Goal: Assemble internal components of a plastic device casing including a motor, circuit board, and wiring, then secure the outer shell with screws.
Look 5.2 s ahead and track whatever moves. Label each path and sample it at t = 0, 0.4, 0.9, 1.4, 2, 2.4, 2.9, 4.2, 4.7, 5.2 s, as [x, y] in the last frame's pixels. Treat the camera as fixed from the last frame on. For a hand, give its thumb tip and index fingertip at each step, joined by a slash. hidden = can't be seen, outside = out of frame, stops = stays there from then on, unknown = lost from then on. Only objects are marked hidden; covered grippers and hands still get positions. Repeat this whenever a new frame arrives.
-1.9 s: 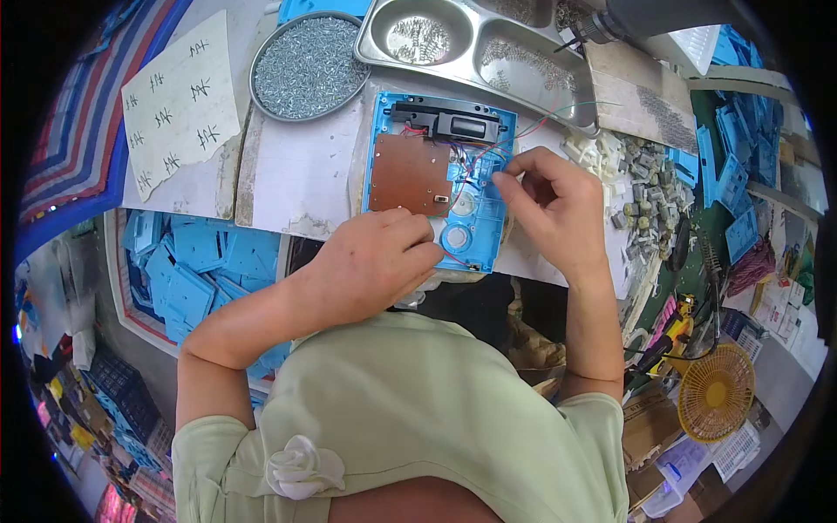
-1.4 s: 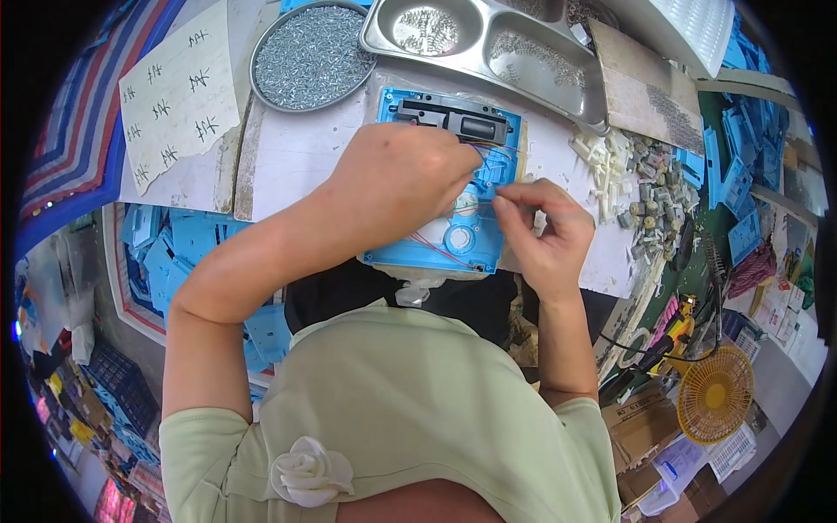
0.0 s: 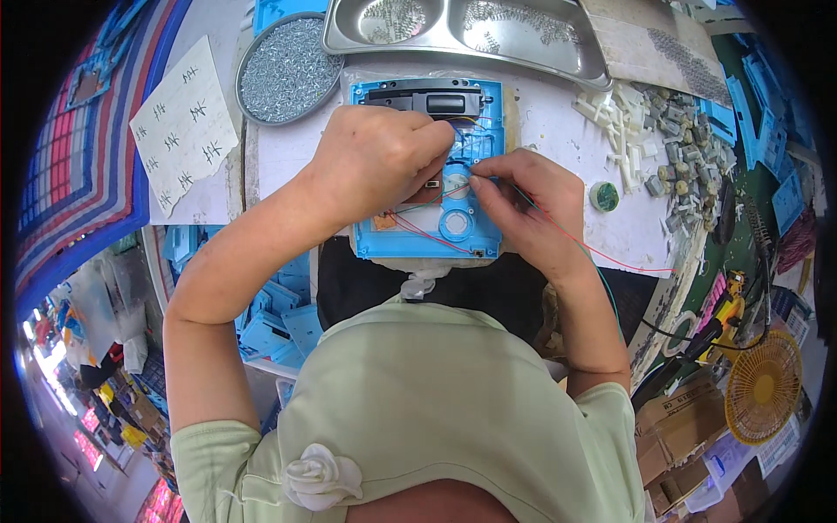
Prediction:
red and green wire pair: [575, 246] [577, 248] [486, 358] [363, 227] [355, 328] [382, 274] [379, 287] hidden [378, 236] [379, 236]
left hand: [434, 154]/[435, 147] [413, 183]/[439, 151] [416, 273]/[452, 248] [353, 238]/[338, 249] [386, 291]/[391, 281] [378, 298]/[369, 299] [358, 281]/[356, 267] [362, 261]/[366, 248] stops
right hand: [477, 183]/[480, 174] [476, 188]/[482, 178] [448, 321]/[436, 296] [407, 258]/[397, 213] [395, 272]/[397, 244] [402, 267]/[398, 243] [402, 279]/[406, 261] unknown

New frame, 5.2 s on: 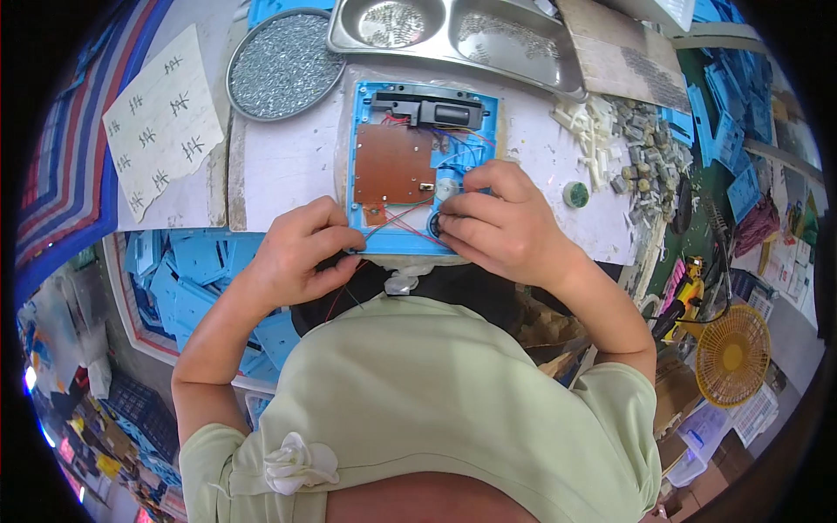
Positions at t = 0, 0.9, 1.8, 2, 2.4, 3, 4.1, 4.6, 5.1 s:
red and green wire pair: [370, 235] [347, 270] stops
white plastic latch: hidden [605, 176] [478, 262] [527, 265] [545, 266] [537, 236] [451, 190] [469, 192] [469, 192]
small metal coil spring: hidden hidden [454, 256] [483, 260] [502, 259] [498, 225] [432, 186] hidden hidden
small silver motor: hidden hidden hidden hidden hidden hidden hidden [629, 184] [593, 164]
left hand: [348, 260]/[357, 245] [490, 46]/[489, 40] [445, 261]/[462, 258] [451, 203]/[459, 193] [466, 166]/[459, 158] [447, 185]/[450, 175] [425, 179]/[427, 170] [468, 195]/[484, 172] [559, 170]/[559, 158]
right hand: [454, 240]/[448, 223] [588, 177]/[597, 164] [485, 277]/[487, 255] [509, 283]/[520, 250] [525, 285]/[540, 250] [524, 252]/[537, 224] [469, 220]/[465, 199] [620, 190]/[627, 174] [594, 185]/[592, 153]

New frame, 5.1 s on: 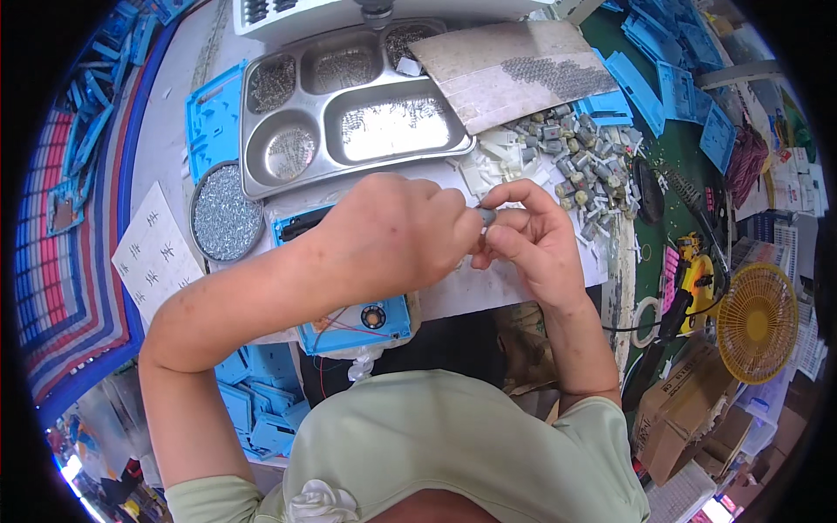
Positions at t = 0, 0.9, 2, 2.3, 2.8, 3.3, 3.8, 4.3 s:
small silver motor: [484, 217] [553, 216] [422, 298] [402, 296] [396, 320] [391, 326] [458, 240] [401, 248]
yellow and blue wire pair: [352, 239] [352, 239] [352, 239] [352, 239] [352, 239] [352, 239] [352, 239] [327, 263]
left hand: [452, 238]/[440, 229] [498, 49]/[495, 46] [391, 324]/[386, 302] [388, 325]/[376, 304] [372, 321]/[364, 314] [369, 332]/[361, 321] [329, 263]/[324, 234] [333, 302]/[337, 282]
right hand: [489, 238]/[484, 204] [556, 240]/[555, 193] [426, 319]/[412, 268] [406, 322]/[389, 273] [402, 329]/[383, 312] [402, 334]/[385, 324] [454, 256]/[454, 234] [409, 263]/[402, 234]

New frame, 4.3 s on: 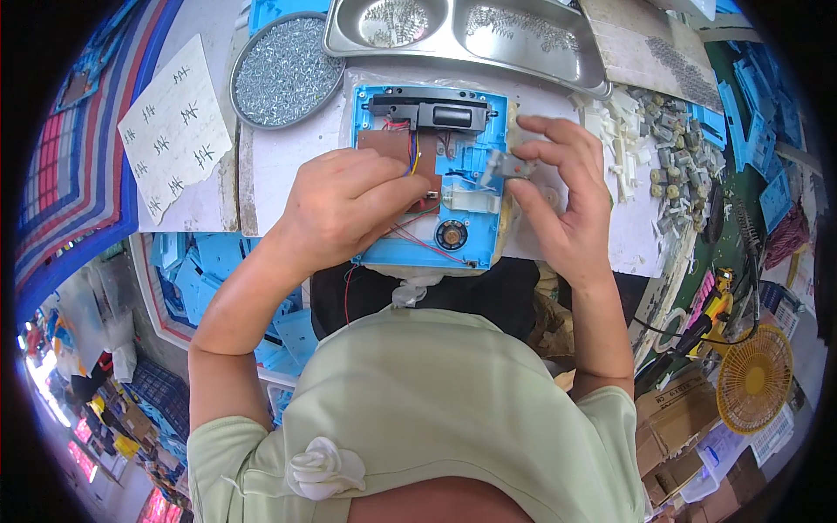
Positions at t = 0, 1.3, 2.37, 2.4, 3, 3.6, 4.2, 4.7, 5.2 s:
small silver motor: [510, 167] hidden hidden hidden [483, 162] stops
black-handled soldering iron: hidden hidden hidden hidden hidden [657, 270] [548, 233] [550, 242] [558, 239]
yellow and blue wire pair: [415, 154] [469, 156] [480, 161] [481, 162] hidden hidden hidden hidden hidden
red and purple wire pair: [443, 144] [375, 140] hidden hidden hidden hidden hidden hidden hidden
left hand: [404, 205]/[425, 180] [347, 157]/[344, 131] [459, 164]/[471, 148] [458, 163]/[471, 146] [465, 161]/[474, 154] stops
right hand: [511, 187]/[521, 152] [482, 160]/[475, 144] [490, 167]/[500, 151] [498, 166]/[508, 150] [747, 281]/[739, 276] [660, 299]/[677, 270] [535, 257]/[558, 233] [534, 264]/[552, 249] [542, 263]/[568, 244]

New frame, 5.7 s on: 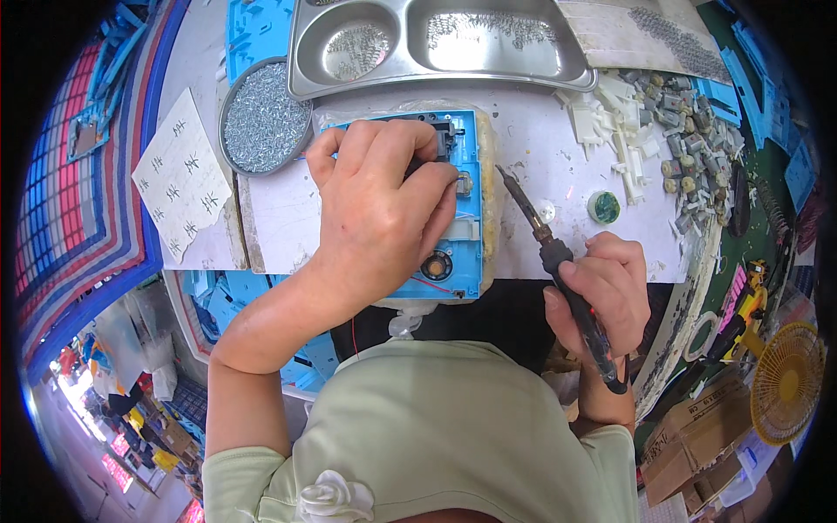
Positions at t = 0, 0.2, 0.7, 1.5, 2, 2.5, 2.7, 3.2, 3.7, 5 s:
black-handled soldering iron: [556, 256] [554, 256] [558, 259] [530, 273] [565, 265] [556, 267] [559, 265] [575, 248] [542, 208] [546, 155]
red and purple wire pair: hidden hidden hidden hidden hidden hidden hidden [362, 180] [407, 174] [400, 172]
left hand: [438, 191]/[449, 174] [431, 187]/[447, 171] [437, 197]/[452, 188] [439, 198]/[452, 190] [437, 201]/[451, 191] [437, 200]/[451, 190] [438, 200]/[453, 188] [334, 202]/[330, 187] [413, 193]/[406, 190] [401, 182]/[391, 173]
right hand: [546, 280]/[562, 264] [545, 281]/[563, 261] [545, 285]/[563, 265] [525, 297]/[536, 278] [549, 298]/[577, 271] [545, 297]/[570, 272] [546, 295]/[572, 269] [561, 280]/[590, 248] [528, 254]/[559, 203] [518, 202]/[545, 158]

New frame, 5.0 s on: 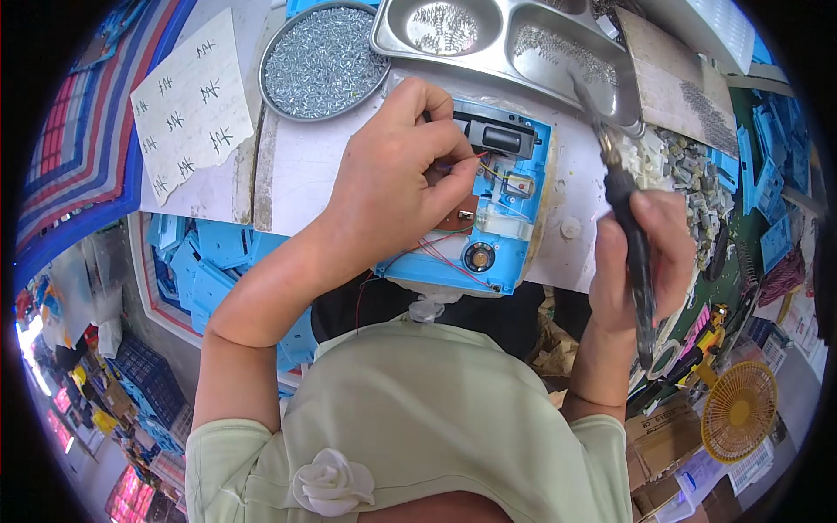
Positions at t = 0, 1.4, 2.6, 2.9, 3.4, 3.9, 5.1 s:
black-handled soldering iron: [621, 190] [560, 237] [557, 221] [561, 228] [571, 238] [621, 262] [549, 159]
left hand: [466, 170]/[460, 158] [466, 160]/[454, 154] [463, 156]/[452, 150] [461, 155]/[452, 151] [461, 156]/[452, 152] [478, 210]/[482, 194] [487, 207]/[486, 200]
right hand: [582, 218]/[625, 193] [548, 257]/[562, 237] [547, 251]/[570, 216] [547, 258]/[574, 221] [554, 269]/[584, 235] [600, 287]/[631, 259] [520, 210]/[551, 169]

